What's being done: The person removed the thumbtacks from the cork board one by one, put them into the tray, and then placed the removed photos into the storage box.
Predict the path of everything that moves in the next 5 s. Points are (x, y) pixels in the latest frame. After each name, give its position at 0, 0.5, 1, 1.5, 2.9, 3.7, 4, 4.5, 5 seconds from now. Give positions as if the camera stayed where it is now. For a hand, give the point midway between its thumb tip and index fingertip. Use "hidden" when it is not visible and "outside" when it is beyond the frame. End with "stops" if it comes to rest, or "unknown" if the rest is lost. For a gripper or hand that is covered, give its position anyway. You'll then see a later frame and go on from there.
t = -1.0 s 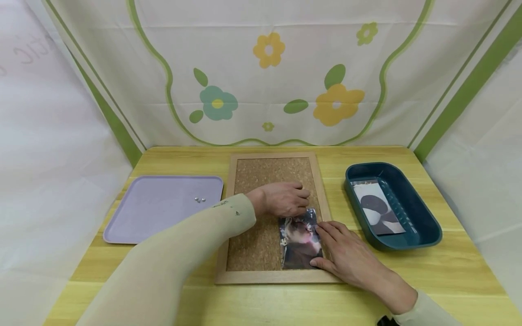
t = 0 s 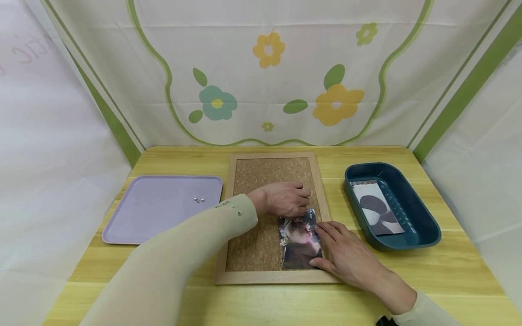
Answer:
left hand: (301, 211) (301, 211) (301, 212) (302, 212) (295, 203) (251, 191) (236, 191) (203, 197) (199, 200)

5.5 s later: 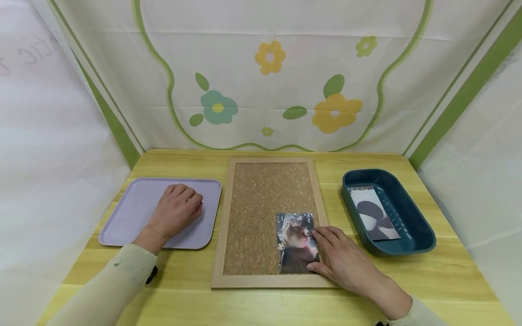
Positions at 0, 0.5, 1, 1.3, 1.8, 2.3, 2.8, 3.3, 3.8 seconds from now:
left hand: (197, 203) (195, 203) (201, 198) (221, 202) (263, 219) (274, 235) (279, 245) (279, 245) unknown

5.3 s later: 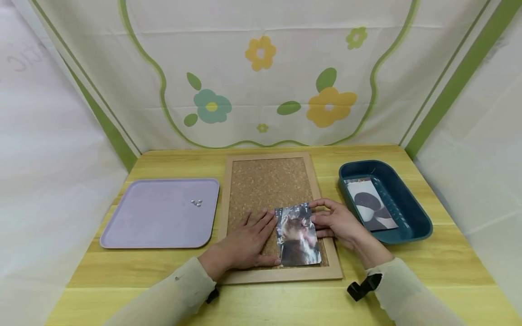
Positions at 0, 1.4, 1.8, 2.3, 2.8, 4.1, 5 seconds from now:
glossy cat photo: (297, 235) (296, 232) (310, 220) (357, 201) hidden (383, 199) (376, 202)
right hand: (310, 213) (310, 213) (326, 201) (375, 181) unknown

